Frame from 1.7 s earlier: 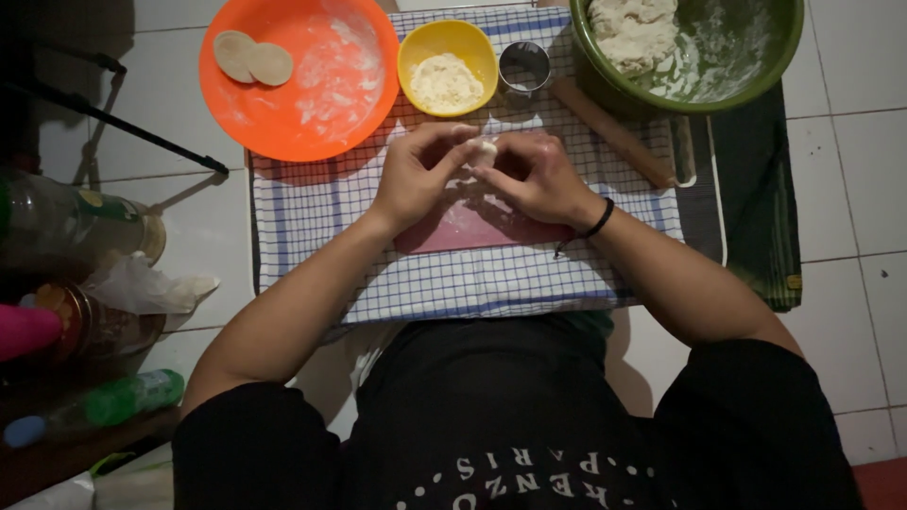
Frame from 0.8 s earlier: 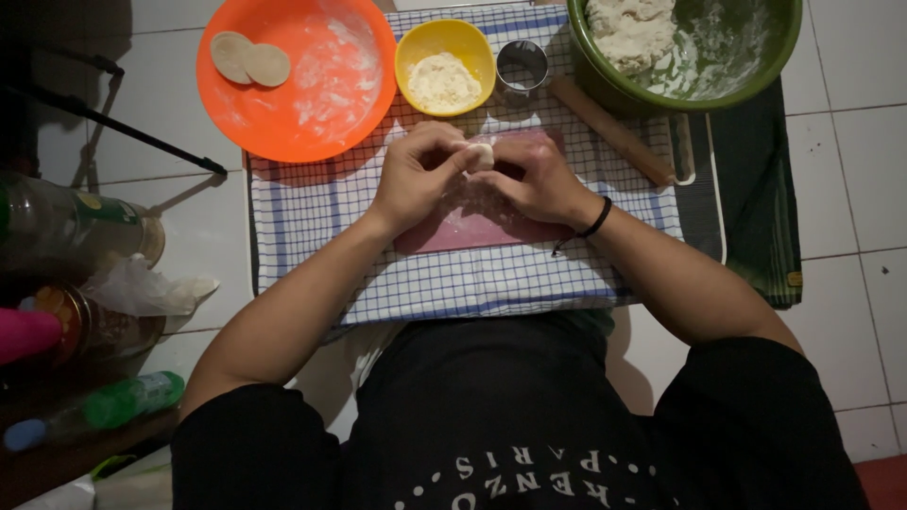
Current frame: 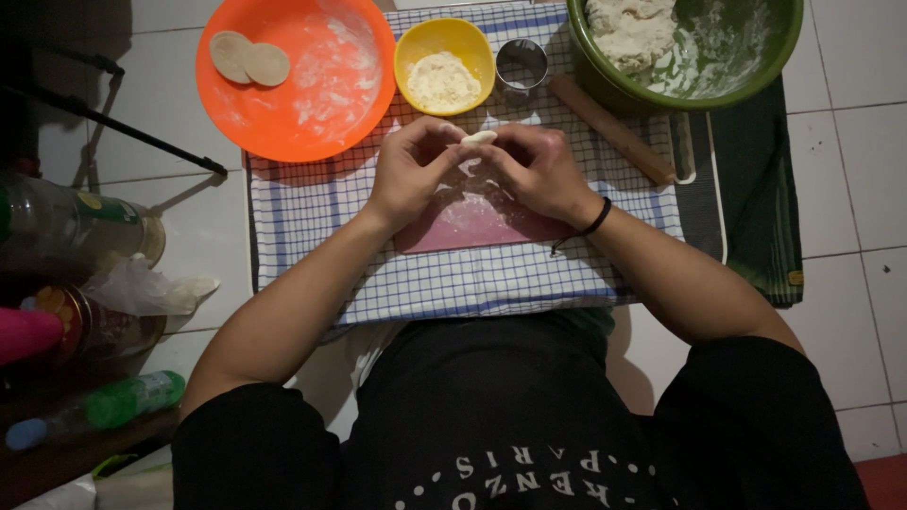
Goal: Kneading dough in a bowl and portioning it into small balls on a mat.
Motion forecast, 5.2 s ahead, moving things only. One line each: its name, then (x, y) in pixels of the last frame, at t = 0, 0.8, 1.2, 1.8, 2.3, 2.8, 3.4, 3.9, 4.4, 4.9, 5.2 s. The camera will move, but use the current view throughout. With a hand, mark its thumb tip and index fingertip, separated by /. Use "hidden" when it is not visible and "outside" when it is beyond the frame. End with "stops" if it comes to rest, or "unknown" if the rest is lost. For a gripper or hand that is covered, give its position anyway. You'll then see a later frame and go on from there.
small piece of white dough: (479, 139) (476, 141) (481, 146) (476, 154) (479, 160) (478, 156) (474, 155) (480, 144) (484, 157) (479, 152) (480, 147)
left hand: (471, 148)/(465, 137) (477, 155)/(469, 140) (479, 154)/(469, 141) (482, 162)/(468, 161) (485, 165)/(477, 154) (486, 170)/(475, 154) (483, 165)/(470, 156) (477, 158)/(464, 145) (488, 184)/(475, 160) (487, 173)/(474, 165) (475, 149)/(471, 136)
right hand: (478, 152)/(481, 148) (488, 146)/(482, 154) (478, 160)/(481, 158) (475, 173)/(476, 156) (479, 174)/(475, 163) (477, 174)/(480, 168) (479, 171)/(476, 158) (486, 153)/(485, 149) (484, 157)/(483, 155) (484, 155)/(485, 153) (487, 148)/(486, 112)

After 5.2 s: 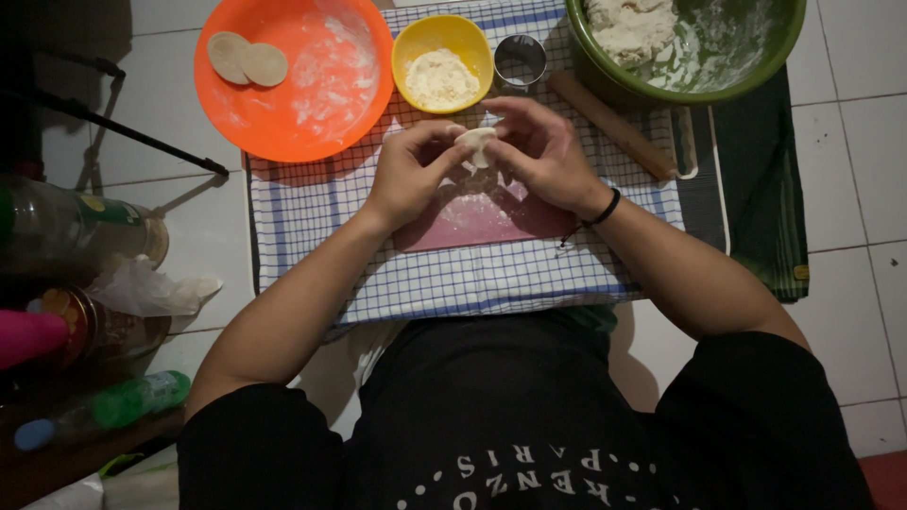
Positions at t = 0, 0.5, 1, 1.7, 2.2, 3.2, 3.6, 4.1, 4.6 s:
small piece of white dough: (478, 143) (476, 149) (471, 140) (473, 143) (475, 150) (478, 137) (476, 146) (472, 146) (465, 162)
left hand: (472, 145)/(469, 132) (471, 146)/(470, 125) (479, 153)/(470, 117) (475, 154)/(469, 136) (479, 156)/(471, 154) (460, 145)/(472, 150) (481, 162)/(471, 128) (476, 160)/(467, 152) (491, 179)/(469, 152)
right hand: (484, 144)/(483, 107) (471, 166)/(463, 114) (474, 160)/(467, 119) (475, 153)/(471, 140) (477, 159)/(481, 156) (485, 137)/(486, 143) (478, 148)/(479, 149) (477, 159)/(471, 150) (465, 194)/(465, 167)

